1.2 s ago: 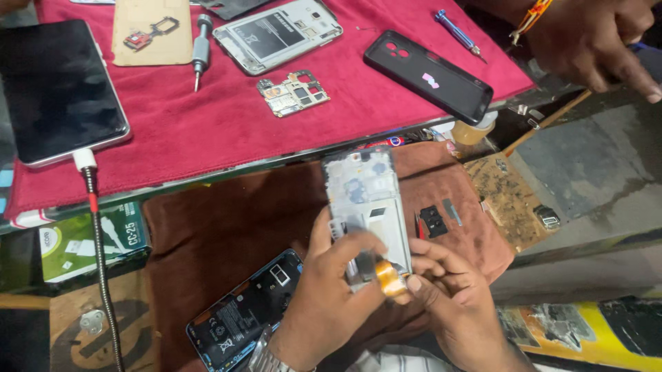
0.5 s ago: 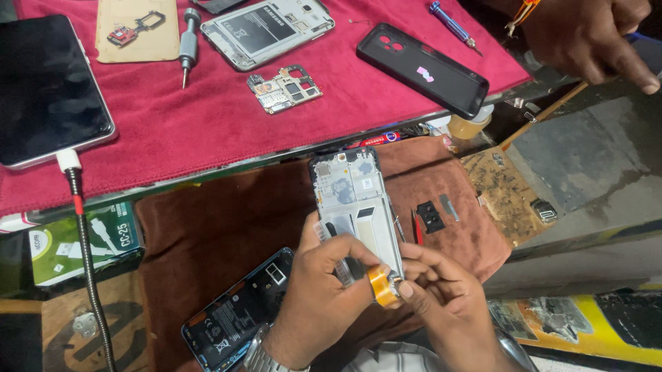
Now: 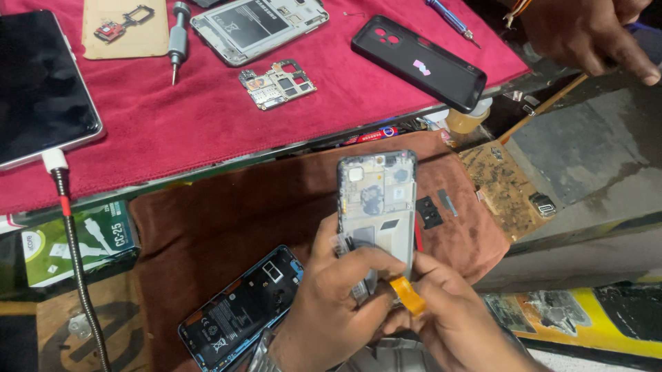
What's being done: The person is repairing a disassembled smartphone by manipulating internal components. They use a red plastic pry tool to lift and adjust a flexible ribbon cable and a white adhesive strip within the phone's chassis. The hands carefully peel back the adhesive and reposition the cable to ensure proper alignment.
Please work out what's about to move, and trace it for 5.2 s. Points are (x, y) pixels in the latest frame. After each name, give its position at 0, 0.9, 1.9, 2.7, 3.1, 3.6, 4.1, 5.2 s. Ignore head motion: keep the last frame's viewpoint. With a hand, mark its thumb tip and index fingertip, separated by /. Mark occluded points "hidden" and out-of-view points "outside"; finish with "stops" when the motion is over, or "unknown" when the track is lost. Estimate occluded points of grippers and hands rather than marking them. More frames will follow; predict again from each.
silver phone chassis with orange ribbon cable: (376, 225) (366, 234) (363, 237) (366, 238) (368, 239) (373, 241) (394, 222) (407, 213)
left hand: (391, 292)/(396, 269) (385, 255)/(378, 245) (380, 247)/(374, 246) (384, 251)/(378, 248) (385, 253)/(376, 249) (400, 271)/(391, 240) (388, 291)/(386, 209) (375, 260)/(378, 212)
right hand: (417, 278)/(383, 262) (387, 287)/(378, 257) (391, 284)/(372, 257) (399, 288)/(374, 255) (400, 288)/(374, 253) (397, 294)/(389, 275) (409, 269)/(408, 257) (402, 268)/(395, 260)

